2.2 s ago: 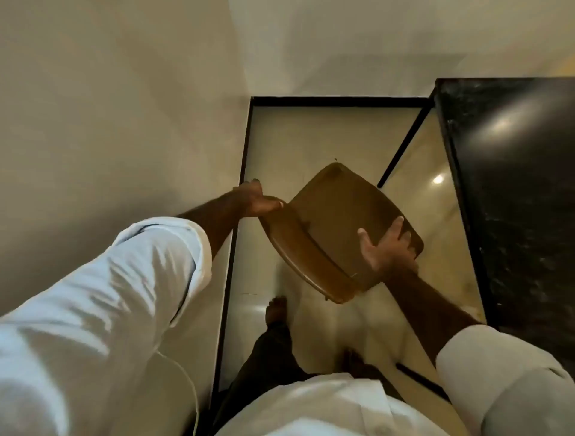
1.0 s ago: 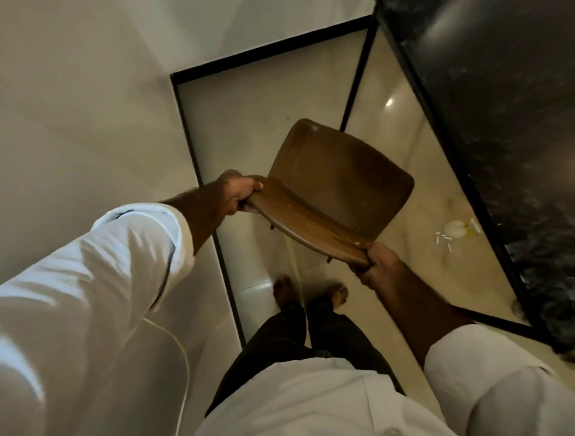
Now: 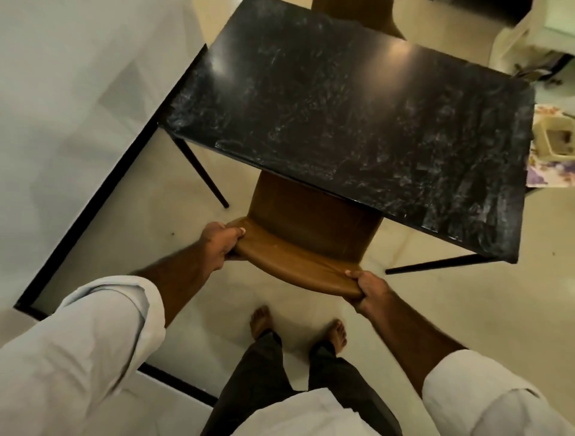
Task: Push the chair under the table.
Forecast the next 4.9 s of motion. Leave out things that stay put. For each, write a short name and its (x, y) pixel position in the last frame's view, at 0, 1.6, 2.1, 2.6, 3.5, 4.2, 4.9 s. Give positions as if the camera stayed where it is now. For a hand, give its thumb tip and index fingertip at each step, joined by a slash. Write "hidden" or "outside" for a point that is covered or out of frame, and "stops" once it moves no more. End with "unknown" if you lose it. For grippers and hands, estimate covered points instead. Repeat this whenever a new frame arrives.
left hand: (244, 230)/(236, 233) (277, 226)/(259, 219) unknown
right hand: (342, 274)/(350, 277) (364, 289)/(377, 295) unknown

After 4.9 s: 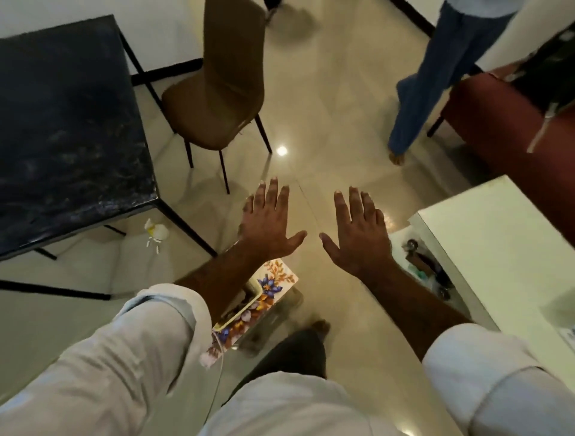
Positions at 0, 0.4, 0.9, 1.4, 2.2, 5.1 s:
brown chair: (220, 90) (220, 90) (220, 90) (220, 90) (220, 90) (196, 109)
left hand: (305, 230)/(281, 183) (296, 155)/(263, 128) (283, 72)/(246, 56) (269, 25)/(234, 20) (232, 26)/(242, 54) (197, 85)/(199, 85)
right hand: (321, 233)/(342, 193) (312, 151)/(320, 115) (299, 59)/(301, 26) (273, 10)/outside (205, 6)/outside (188, 50)/(192, 52)

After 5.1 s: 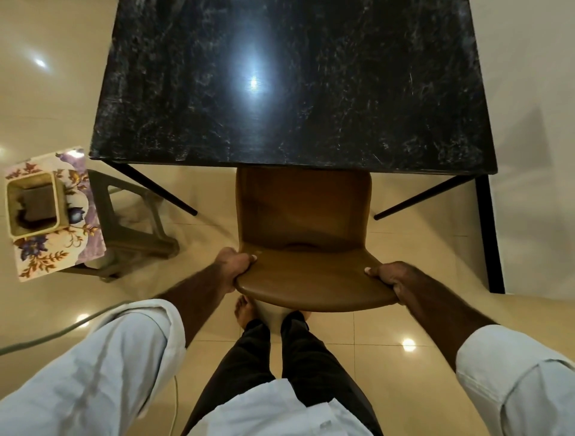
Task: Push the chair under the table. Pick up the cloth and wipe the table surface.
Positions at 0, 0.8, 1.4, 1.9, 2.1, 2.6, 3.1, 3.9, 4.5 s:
left hand: (255, 258)/(247, 261) (227, 252)/(222, 254) unknown
right hand: (362, 268)/(376, 275) (340, 265)/(355, 253) unknown

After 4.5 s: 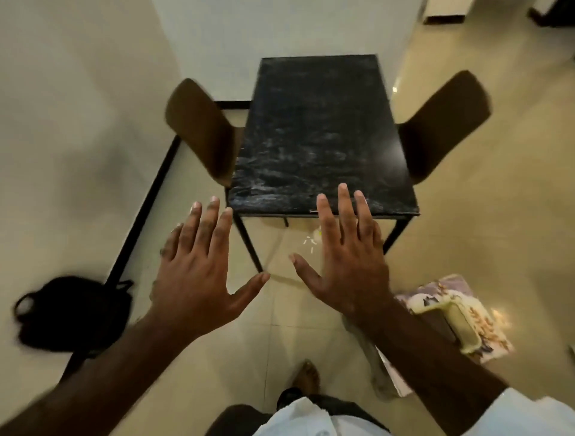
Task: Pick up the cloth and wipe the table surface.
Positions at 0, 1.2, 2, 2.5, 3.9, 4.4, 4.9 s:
tan cloth with red stripe: (438, 327) (438, 327) (427, 325) (433, 260) (249, 181) (253, 184) (254, 170)
left hand: (268, 273)/(224, 205) (400, 287)/(415, 253) (405, 291)/(411, 257) (433, 266)/(420, 242) (245, 187)/(235, 181) (259, 191)/(255, 178) (267, 172)/(256, 157)
right hand: (294, 252)/(328, 196) (423, 311)/(461, 321) (421, 320)/(437, 325) (433, 273)/(433, 252) (261, 196)/(263, 192) (266, 185)/(264, 181) (304, 173)/(309, 167)

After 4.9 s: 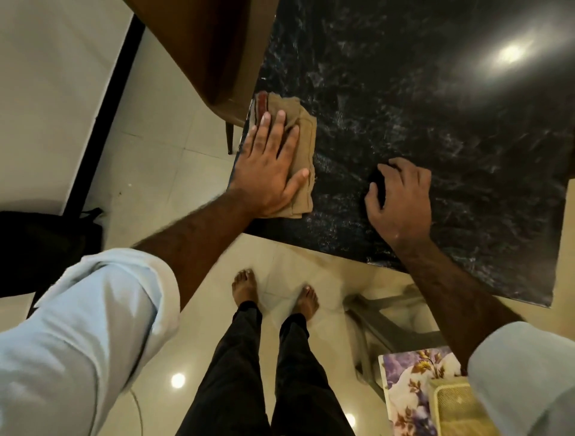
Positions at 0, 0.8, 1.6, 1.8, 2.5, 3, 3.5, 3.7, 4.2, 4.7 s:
tan cloth with red stripe: (282, 155) (281, 151) (347, 200) (315, 201) (349, 172) (407, 205) (437, 231) (469, 192) (500, 230) (509, 257)
left hand: (308, 167)/(291, 121) (310, 162)/(290, 118) (366, 222)/(363, 175) (332, 225)/(330, 179) (301, 155)/(294, 117) (301, 163)/(292, 123) (363, 180)/(362, 140) (363, 180)/(362, 141) (364, 180)/(362, 140) (419, 204)/(417, 162)
right hand: (378, 181)/(389, 167) (380, 182)/(389, 167) (403, 178)/(403, 163) (406, 175)/(404, 163) (325, 160)/(356, 135) (376, 198)/(408, 172) (406, 224)/(437, 196) (438, 181)/(470, 159) (469, 219)/(499, 195) (475, 252)/(507, 224)

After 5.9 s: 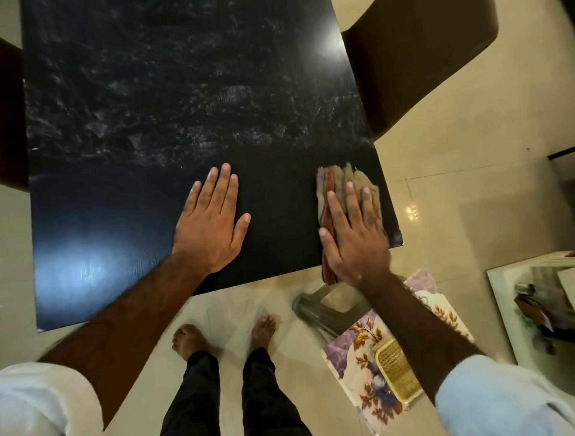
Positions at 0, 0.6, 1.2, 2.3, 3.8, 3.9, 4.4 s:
tan cloth with red stripe: (349, 220) (356, 226) (265, 223) (121, 191) (53, 150) (55, 138) (99, 136)
left hand: (247, 210)/(229, 172) (183, 220)/(155, 182) (181, 219)/(153, 181) (79, 214)/(55, 177) (94, 149)/(64, 112) (95, 138)/(64, 102) (133, 145)/(118, 106)
right hand: (324, 227)/(339, 189) (332, 234)/(343, 197) (236, 233)/(243, 190) (90, 206)/(91, 161) (144, 140)/(155, 112) (156, 146)/(168, 122) (171, 129)/(191, 111)

